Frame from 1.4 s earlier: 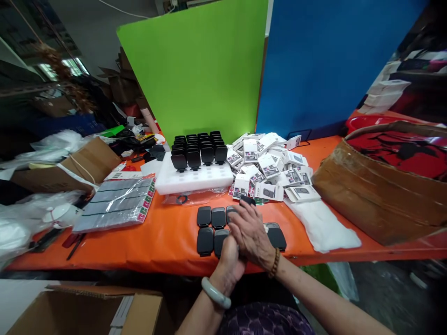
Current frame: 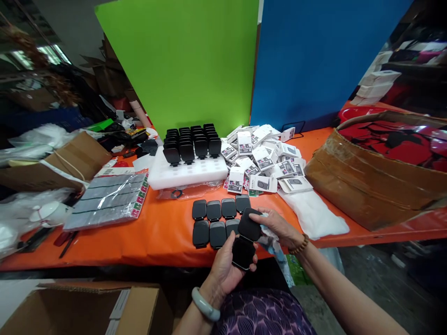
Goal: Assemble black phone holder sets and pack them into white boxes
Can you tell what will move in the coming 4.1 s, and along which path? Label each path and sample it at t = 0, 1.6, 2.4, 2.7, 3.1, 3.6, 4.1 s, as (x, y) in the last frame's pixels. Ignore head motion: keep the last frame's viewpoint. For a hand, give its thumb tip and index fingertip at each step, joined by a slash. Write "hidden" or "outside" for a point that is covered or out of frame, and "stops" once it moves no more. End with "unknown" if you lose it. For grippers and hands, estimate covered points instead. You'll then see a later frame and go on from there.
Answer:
black phone holder: (246, 240) (249, 231) (263, 212) (262, 202) (256, 201) stops
blue and white cloth: (269, 237) (262, 214) (288, 241) (289, 220) (282, 217) (283, 219) (253, 230)
left hand: (235, 231)/(249, 238) (241, 216)/(247, 217) (256, 204)/(258, 204) (241, 197)/(239, 195) (237, 202)/(236, 201) (232, 210)/(230, 210) (256, 232)/(250, 226)
right hand: (253, 211)/(252, 216) (251, 217)/(253, 213) (270, 212)/(269, 213) (266, 200)/(274, 201) (262, 200)/(265, 198) (262, 195)/(264, 196) (256, 241)/(250, 220)

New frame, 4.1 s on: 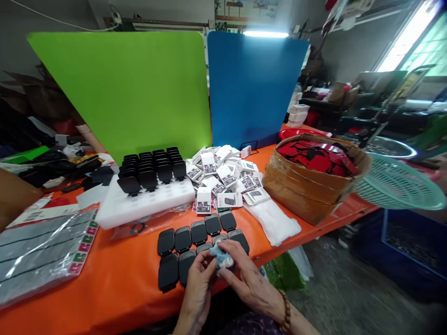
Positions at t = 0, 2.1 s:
blue and white cloth: (221, 256) (290, 213)
left hand: (223, 258)/(219, 252) outside
right hand: (224, 269)/(217, 246) (269, 279)/(275, 293)

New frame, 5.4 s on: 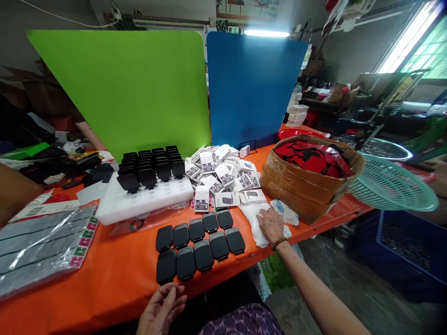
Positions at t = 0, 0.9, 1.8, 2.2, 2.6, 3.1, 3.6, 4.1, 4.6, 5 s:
black phone holder: (166, 266) (166, 266) (166, 266) (166, 266) (166, 266) (166, 266) (165, 275) (162, 278) (158, 292) (169, 291)
small white translucent bag: hidden (212, 253) (197, 307) outside outside outside outside outside (155, 320) (156, 318)
left hand: (179, 291)/(177, 286) (213, 260)/(214, 256) (188, 298)/(190, 295) (178, 308)/(186, 317) (147, 333)/outside outside outside outside/(146, 334) (156, 325)/(164, 327) (160, 314)/(161, 322)
right hand: (261, 214)/(260, 214) (224, 267)/(223, 272) (196, 288)/(203, 286) (185, 314)/(195, 307) (168, 332)/(182, 316) outside/(166, 325) (172, 279)/(172, 265) (169, 270)/(166, 266) (165, 284)/(173, 268) (174, 296)/(178, 279)

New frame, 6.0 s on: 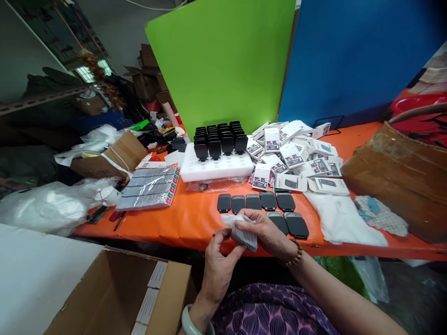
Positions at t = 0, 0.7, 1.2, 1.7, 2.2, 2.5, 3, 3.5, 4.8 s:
black phone holder: (244, 236) (240, 247) (212, 225) (209, 223) stops
small white translucent bag: (242, 233) (240, 246) (212, 225) (209, 223) stops
small white translucent bag: hidden hidden hidden hidden (346, 208) (283, 238) (259, 236) (252, 235) (260, 263)
left hand: (243, 244)/(236, 232) (234, 236)/(234, 235) (210, 212)/(206, 216) (204, 210)/(200, 209) (246, 210)/(241, 207) (273, 218)/(270, 215) (253, 232)/(247, 239) (240, 223)/(241, 229) (245, 236)/(241, 245)
right hand: (237, 223)/(241, 229) (241, 239)/(238, 236) (302, 208)/(297, 209) (339, 208)/(332, 205) (352, 202)/(350, 203) (298, 232)/(294, 231) (274, 238)/(270, 240) (258, 253)/(251, 259) (262, 237)/(266, 247)

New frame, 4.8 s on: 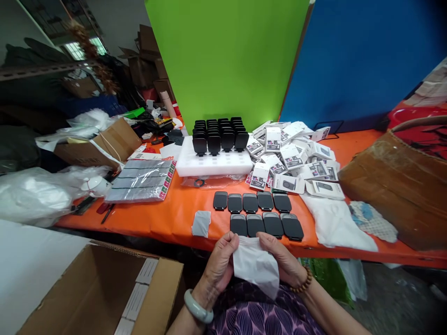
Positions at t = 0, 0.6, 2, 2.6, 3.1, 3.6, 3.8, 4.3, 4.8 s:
black phone holder: (238, 225) (238, 225) (237, 227) (240, 228) (250, 244) (246, 240) (247, 246) (244, 249) (231, 244)
small white translucent bag: (256, 265) (241, 264) (228, 251) (237, 247) (250, 243) (246, 236) (246, 239) (246, 243) (231, 244)
left hand: (242, 237)/(236, 246) (230, 242)/(222, 251) (222, 255)/(223, 256) (229, 250)/(230, 255) (244, 240)/(246, 247) (237, 226)/(239, 228) (231, 235)/(229, 229) (244, 245)/(239, 244) (230, 233)/(226, 236)
right hand: (260, 240)/(263, 249) (250, 234)/(255, 246) (239, 234)/(240, 222) (247, 226)/(248, 216) (255, 244)/(255, 230) (246, 233)/(246, 241) (251, 220)/(248, 230) (260, 229)/(260, 213) (234, 236)/(232, 227)

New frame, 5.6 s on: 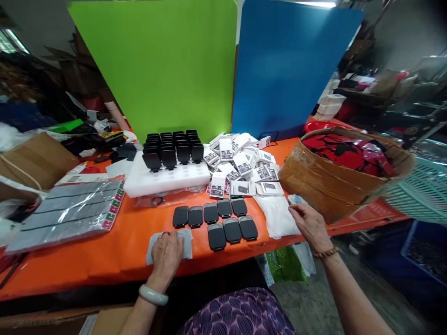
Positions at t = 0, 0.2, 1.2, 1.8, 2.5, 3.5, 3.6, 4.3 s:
small white translucent bag: hidden hidden (231, 227) (215, 265) (218, 271) (200, 270) (200, 270) (206, 275)
left hand: (180, 237)/(177, 237) (183, 233)/(179, 228) (219, 229)/(232, 230) (206, 244)/(209, 255) (204, 251)/(203, 262) (197, 269)/(201, 274) (197, 267)/(202, 271) (210, 269)/(212, 273)
right hand: (289, 209)/(287, 210) (282, 208)/(280, 211) (240, 239)/(238, 243) (212, 248)/(218, 254) (226, 247)/(221, 252) (218, 244)/(214, 228) (218, 240)/(217, 228) (217, 242)/(227, 234)

